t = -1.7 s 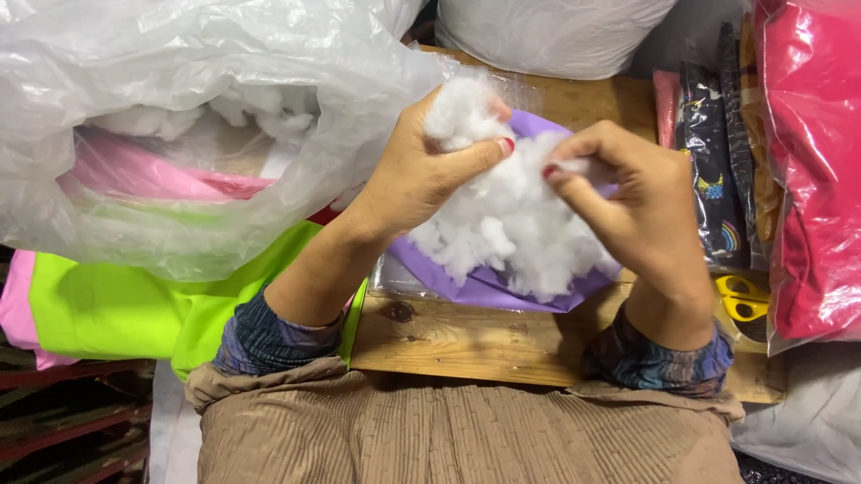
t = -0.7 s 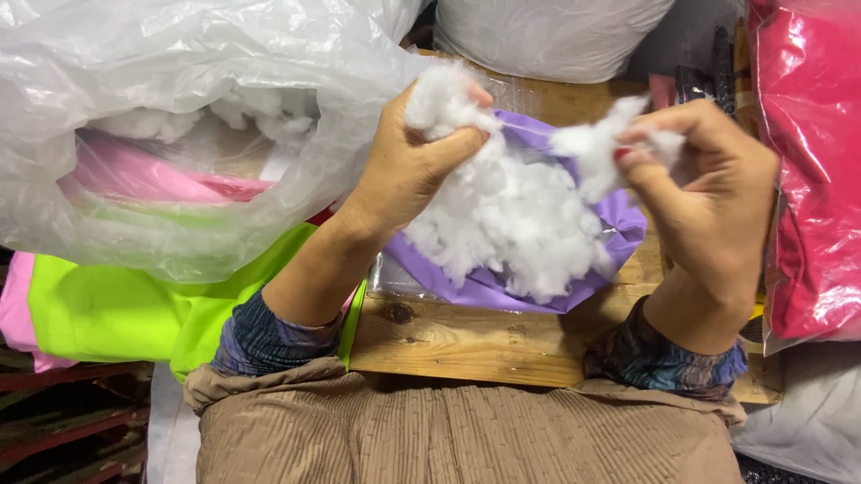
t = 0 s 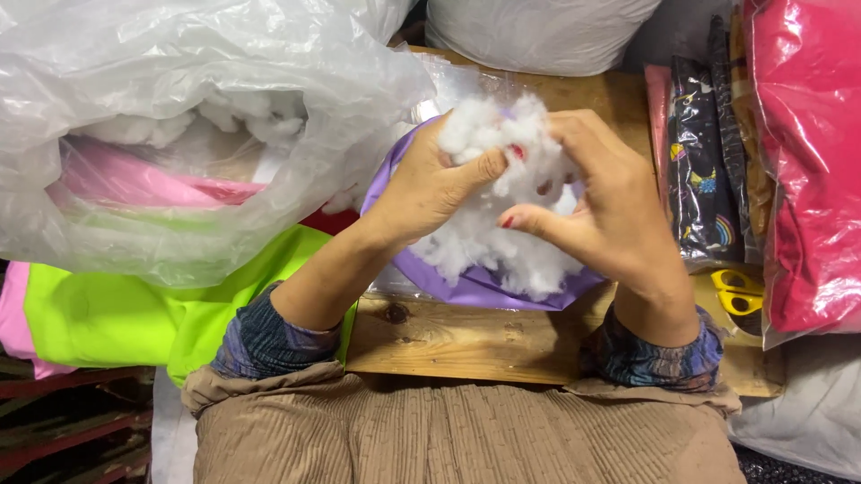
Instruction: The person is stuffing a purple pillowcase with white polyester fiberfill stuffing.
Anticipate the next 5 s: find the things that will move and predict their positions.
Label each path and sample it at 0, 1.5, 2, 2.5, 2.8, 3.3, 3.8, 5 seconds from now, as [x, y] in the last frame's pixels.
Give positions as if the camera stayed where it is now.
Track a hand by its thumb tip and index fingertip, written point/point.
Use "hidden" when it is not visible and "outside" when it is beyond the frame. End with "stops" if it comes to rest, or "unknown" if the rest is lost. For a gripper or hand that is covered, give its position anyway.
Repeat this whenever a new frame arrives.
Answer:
white fiberfill clump: [492, 134] [475, 140] [411, 88] [423, 103] [426, 123] [404, 95] [410, 98] [486, 134]
left hand: [515, 157]/[510, 132] [514, 176]/[498, 158] [440, 88]/[429, 81] [448, 106]/[438, 85] [436, 109]/[427, 96] [445, 120]/[447, 101] [426, 93]/[417, 87] [491, 135]/[507, 111]
right hand: [500, 208]/[532, 128] [556, 154]/[550, 148] [585, 198]/[579, 178] [508, 218]/[504, 191] [461, 233]/[464, 224] [588, 157]/[592, 148] [509, 240]/[494, 141] [554, 200]/[552, 182]

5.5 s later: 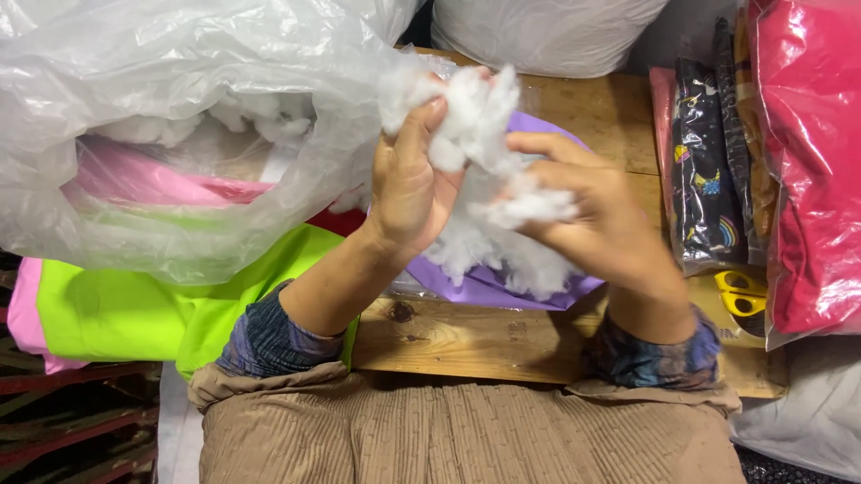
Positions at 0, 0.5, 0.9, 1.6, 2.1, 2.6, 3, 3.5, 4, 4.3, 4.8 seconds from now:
white fiberfill clump: [460, 113] [441, 104] [480, 131] [477, 128] [427, 97] [451, 121] [418, 96] [493, 145] [435, 95] [468, 137] [474, 203]
left hand: [444, 103]/[468, 79] [423, 88]/[457, 68] [476, 123]/[492, 95] [495, 134]/[477, 111] [447, 109]/[442, 81] [450, 115]/[481, 83] [411, 80]/[458, 57] [514, 161]/[505, 128] [476, 125]/[454, 98] [499, 164]/[488, 134] [442, 210]/[462, 200]
right hand: [501, 223]/[497, 202] [563, 200]/[570, 188] [488, 197]/[502, 184] [528, 198]/[528, 152] [660, 208]/[667, 184] [480, 211]/[487, 195] [580, 221]/[581, 198] [536, 194]/[542, 171] [717, 194]/[727, 175] [681, 200]/[693, 161] [490, 226]/[484, 194]

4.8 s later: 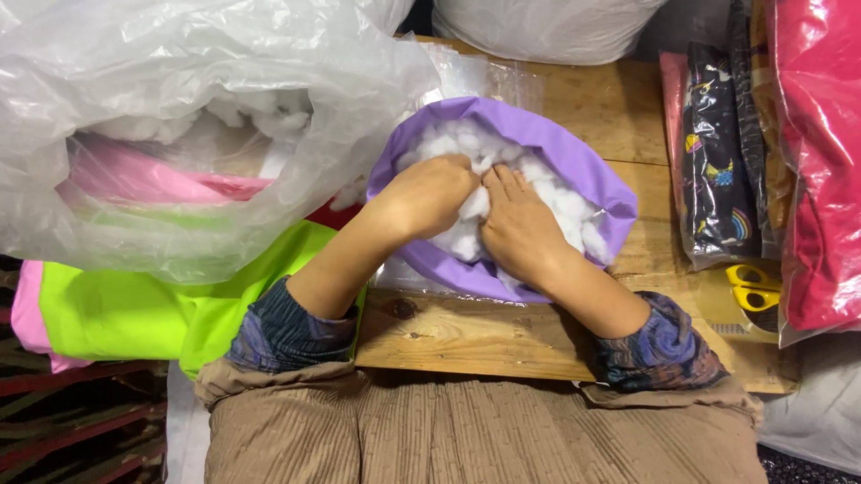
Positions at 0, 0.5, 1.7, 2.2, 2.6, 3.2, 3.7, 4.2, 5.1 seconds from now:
white fiberfill clump: [476, 196] [480, 130] [510, 146] [496, 132] [526, 152] [513, 169] [511, 160] [499, 158] [501, 148]
left hand: [444, 203]/[463, 193] [487, 169]/[500, 92] [510, 160]/[510, 132] [485, 144]/[488, 120] [500, 160]/[509, 139] [509, 199]/[539, 151] [534, 190]/[517, 147] [486, 185]/[514, 149] [515, 162]/[505, 156]
right hand: [493, 219]/[486, 186] [527, 197]/[545, 107] [555, 188]/[565, 180] [707, 179]/[717, 159] [644, 202]/[669, 185] [547, 179]/[555, 177] [550, 179]/[559, 182] [705, 161]/[735, 166] [698, 162]/[699, 154]

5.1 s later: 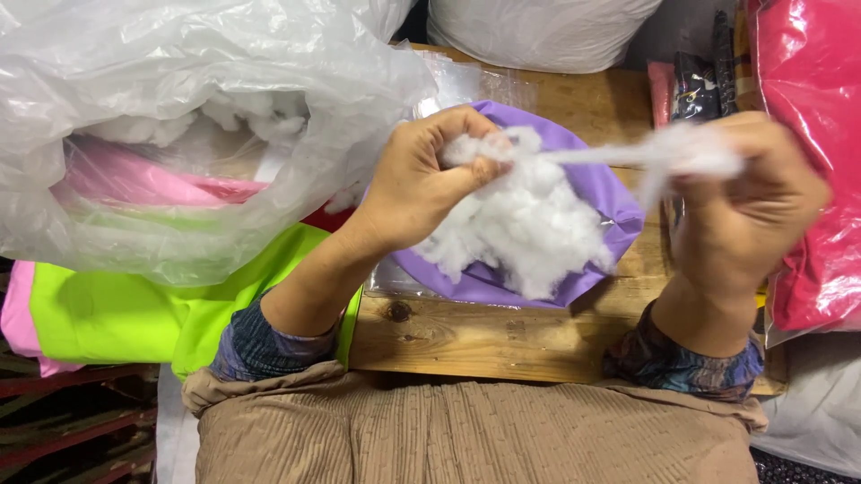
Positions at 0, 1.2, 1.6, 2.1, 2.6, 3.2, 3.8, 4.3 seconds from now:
white fiberfill clump: [495, 151] [493, 140] [527, 172] [503, 155] [524, 179] [612, 201] [591, 182] [599, 200]
left hand: [508, 165]/[498, 159] [498, 162]/[497, 128] [513, 194]/[516, 144] [488, 178]/[501, 127] [498, 208]/[529, 137] [488, 184]/[514, 118] [499, 185]/[519, 87] [499, 187]/[515, 92]
right hand: [685, 165]/[686, 157] [710, 181]/[739, 174] [546, 213]/[560, 167] [695, 212]/[693, 194] [544, 209]/[550, 203] [653, 226]/[697, 167] [641, 187]/[648, 171] [653, 220]/[647, 200]

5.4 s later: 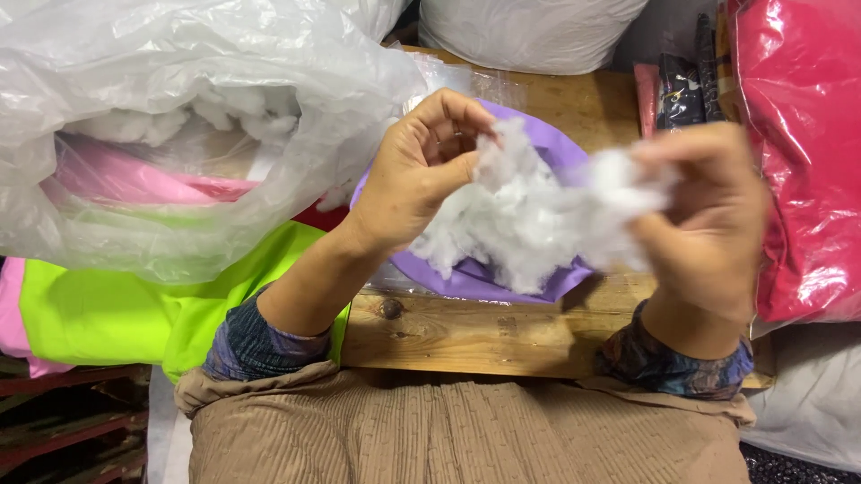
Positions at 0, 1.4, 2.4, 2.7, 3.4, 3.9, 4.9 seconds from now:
white fiberfill clump: [573, 188] [467, 189] hidden hidden hidden hidden hidden
left hand: [497, 162]/[489, 133] [448, 209]/[455, 168] [474, 194]/[475, 188] [471, 239]/[462, 165] [499, 167]/[488, 116] [486, 169]/[479, 123] [196, 113]/[159, 82]
right hand: [624, 207]/[644, 150] [481, 194]/[481, 150] [492, 219]/[488, 177] [475, 160]/[479, 117] [514, 170]/[512, 126] [494, 168]/[493, 128] [186, 122]/[182, 100]

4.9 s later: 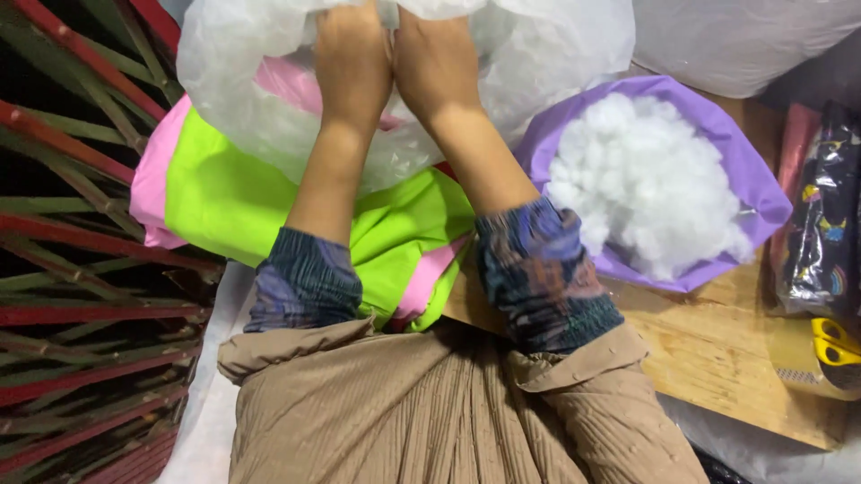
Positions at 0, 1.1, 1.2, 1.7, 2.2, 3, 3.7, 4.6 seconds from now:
small white fiberfill tuft: hidden [531, 129] [580, 119] [774, 108] [802, 123] outside outside outside
left hand: [388, 38]/outside [520, 135]/[534, 118] [568, 134]/[588, 122] [754, 126]/[777, 91] [743, 131]/[771, 88] [710, 124]/[723, 121] [677, 107]/[692, 107] [743, 158]/[761, 124]
right hand: [395, 44]/[396, 21] [593, 109]/[575, 94] [641, 120]/[628, 99] [740, 136]/[783, 95] [777, 140]/[801, 112] [846, 151]/outside [849, 172]/outside outside/[839, 111]

